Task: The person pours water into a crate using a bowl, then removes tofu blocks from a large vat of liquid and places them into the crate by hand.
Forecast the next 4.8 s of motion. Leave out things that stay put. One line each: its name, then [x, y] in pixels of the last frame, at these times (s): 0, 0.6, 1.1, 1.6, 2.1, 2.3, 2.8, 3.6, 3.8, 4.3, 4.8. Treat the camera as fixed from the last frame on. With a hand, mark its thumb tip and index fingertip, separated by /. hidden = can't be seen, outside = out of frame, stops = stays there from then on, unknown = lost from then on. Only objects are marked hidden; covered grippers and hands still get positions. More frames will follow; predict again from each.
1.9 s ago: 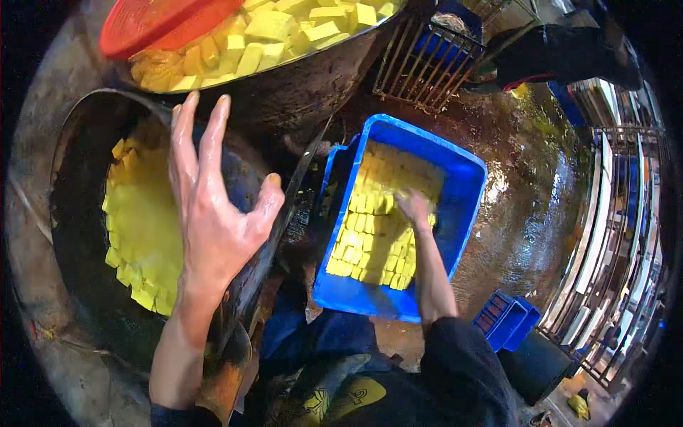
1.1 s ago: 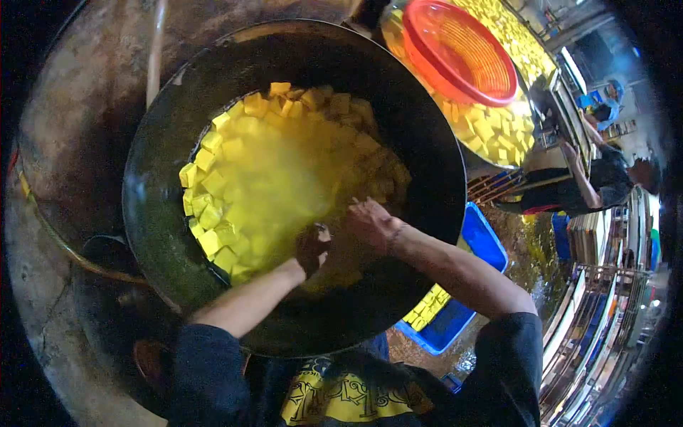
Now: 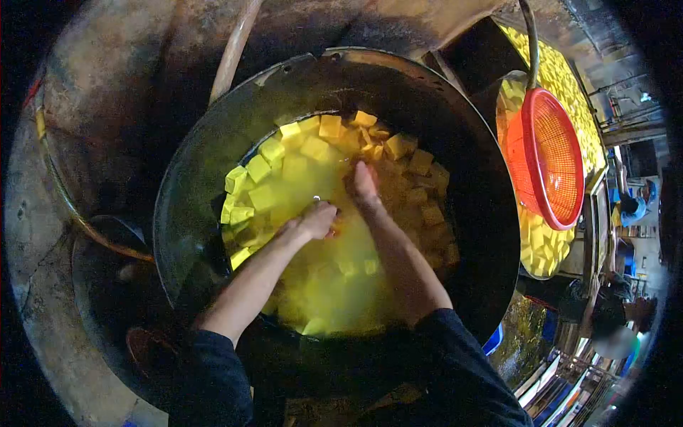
stack of yellow tofu blocks: hidden [344, 201] [322, 183] [276, 164] [285, 178] [323, 189] [393, 204] [460, 308] [445, 316] hidden hidden
left hand: [331, 234]/[329, 217] [329, 184]/[342, 184] [305, 177]/[322, 168] [249, 161]/[269, 144] [263, 173]/[283, 158] [300, 173]/[315, 166] [377, 178]/[395, 176] [519, 305]/[542, 284] [516, 307]/[537, 282] [377, 303]/[377, 285] [333, 296]/[328, 290]
right hand: [355, 169]/[363, 156] [356, 206]/[355, 194] [361, 196]/[365, 177] [329, 218]/[335, 207] [341, 217]/[339, 210] [343, 201]/[342, 193] [384, 230]/[420, 156] [460, 306]/[458, 308] [438, 304]/[443, 305] [495, 312]/[503, 309] [407, 285]/[406, 271]

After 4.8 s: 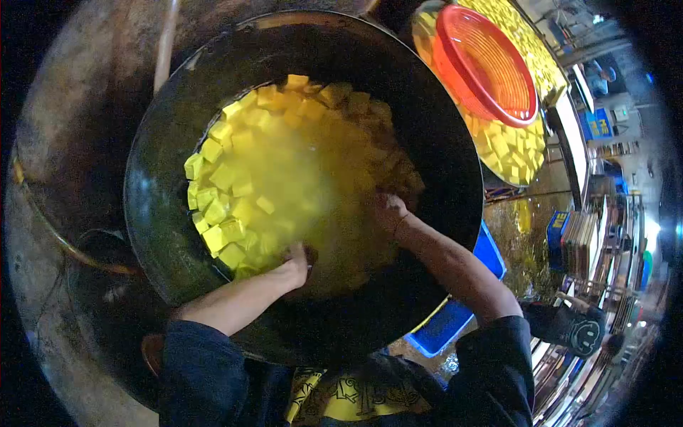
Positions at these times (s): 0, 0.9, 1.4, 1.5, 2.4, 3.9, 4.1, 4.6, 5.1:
stack of yellow tofu blocks: hidden hidden [255, 173] [260, 168] [277, 162] [319, 131] [444, 148] [484, 269] [459, 264]
left hand: [313, 256]/[308, 253] [305, 219]/[306, 208] [252, 160]/[262, 162] [253, 155]/[265, 157] [264, 158]/[276, 147] [303, 117]/[322, 111] [413, 96]/[436, 110] [509, 223]/[524, 189] [505, 219]/[521, 190]
right hand: [377, 221]/[374, 209] [368, 193]/[357, 192] [288, 166]/[287, 156] [299, 163]/[293, 149] [256, 134]/[252, 120] [320, 142]/[347, 70] [449, 173]/[419, 119] [484, 270]/[478, 265] [460, 258]/[465, 258]

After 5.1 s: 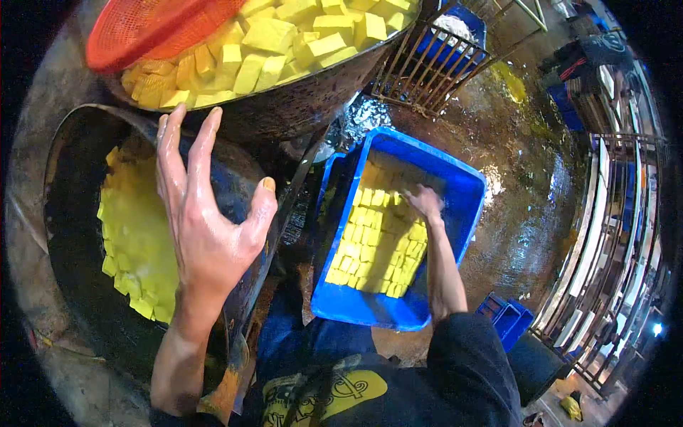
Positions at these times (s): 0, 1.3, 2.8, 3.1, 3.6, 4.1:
stack of yellow tofu blocks: hidden hidden [127, 229] [135, 229] [127, 241] [111, 240]
left hand: [255, 185]/[220, 111] [158, 256]/[157, 240] [121, 228]/[119, 223] [129, 238]/[131, 218] [121, 247]/[120, 231] [106, 239]/[106, 226]
right hand: [403, 194]/[419, 186] [240, 263]/[241, 258] [127, 219]/[117, 204] [149, 187]/[146, 176] [126, 200]/[129, 194] [110, 246]/[107, 233]

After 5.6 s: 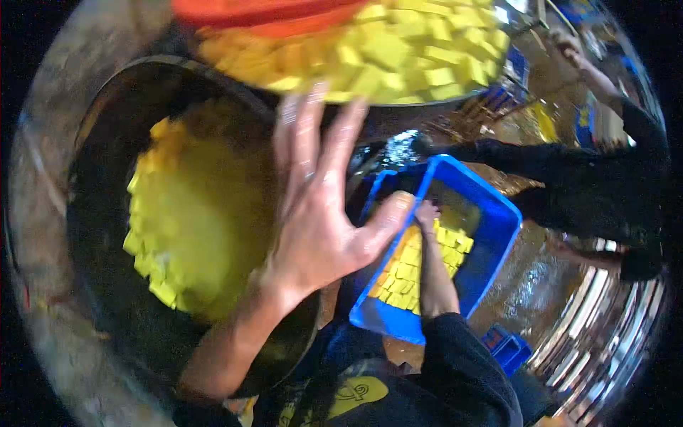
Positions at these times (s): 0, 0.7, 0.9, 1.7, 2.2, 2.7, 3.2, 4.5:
stack of yellow tofu blocks: hidden hidden hidden hidden [156, 204] [153, 216] [165, 216] [134, 209]
left hand: [391, 195]/[364, 101] [213, 275]/[212, 261] [211, 269]/[216, 267] [177, 225]/[173, 215] [151, 203]/[158, 192] [145, 213]/[143, 201] [155, 220]/[157, 207] [129, 190]/[135, 177]
right hand: [414, 203]/[421, 206] [208, 283]/[199, 261] [243, 258]/[241, 240] [192, 156]/[201, 155] [150, 205]/[156, 193] [149, 198]/[146, 181] [138, 181]/[140, 174] [124, 231]/[102, 169]

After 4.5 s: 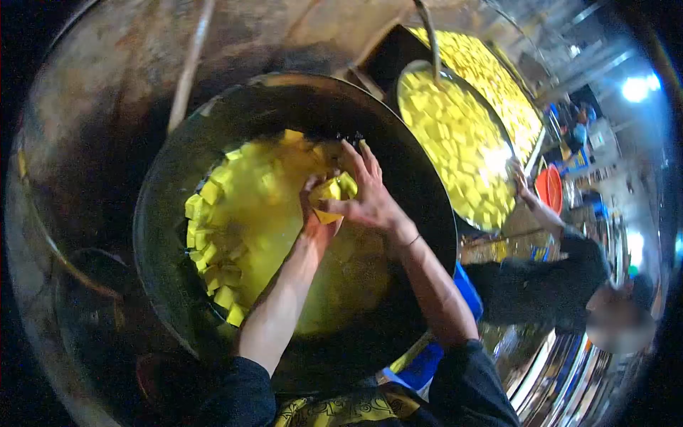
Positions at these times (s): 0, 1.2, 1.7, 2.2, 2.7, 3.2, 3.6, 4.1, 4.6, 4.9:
stack of yellow tofu blocks: [333, 195] [441, 299] hidden hidden hidden hidden hidden hidden hidden hidden
stack of yellow tofu blocks: hidden hidden hidden hidden [283, 230] [275, 197] [278, 196] [265, 190] [228, 187] [231, 194]
left hand: [316, 174]/[330, 171] [469, 268]/[485, 238] [325, 274]/[327, 260] [278, 323]/[279, 305] [286, 230]/[279, 219] [274, 190]/[272, 193] [268, 186]/[276, 183] [244, 191]/[257, 176] [209, 187]/[220, 174] [211, 195]/[221, 182]
right hand: [330, 205]/[348, 150] [429, 306]/[434, 302] [469, 289]/[467, 281] [332, 292]/[329, 284] [316, 208]/[312, 198] [291, 174]/[290, 163] [296, 196]/[291, 183] [318, 197]/[317, 196] [264, 233]/[271, 227] [277, 240]/[279, 238]

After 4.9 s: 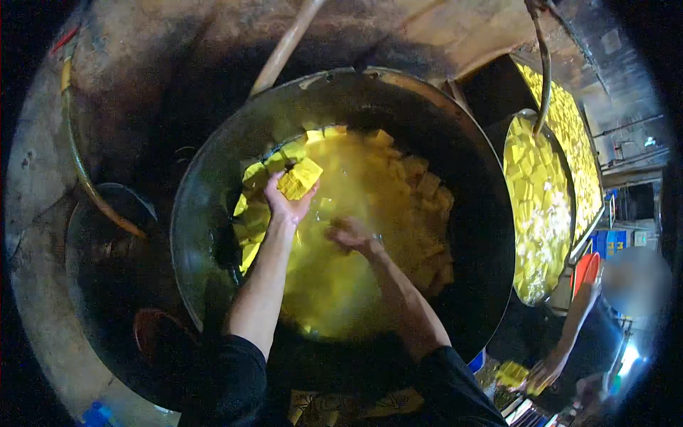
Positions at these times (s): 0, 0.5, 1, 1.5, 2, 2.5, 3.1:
stack of yellow tofu blocks: [300, 178] [361, 203] [525, 341] [406, 373] [419, 365] hidden hidden
left hand: [277, 172]/[293, 161] [339, 183]/[354, 178] [530, 289]/[521, 274] [487, 374]/[514, 348] [425, 314]/[431, 287] [319, 325]/[317, 324] [288, 235]/[298, 232]
right hand: [330, 240]/[332, 238] [373, 208]/[377, 186] [519, 361]/[521, 313] [409, 372]/[400, 367] [414, 362]/[426, 360] [369, 298]/[366, 287] [327, 209]/[328, 200]

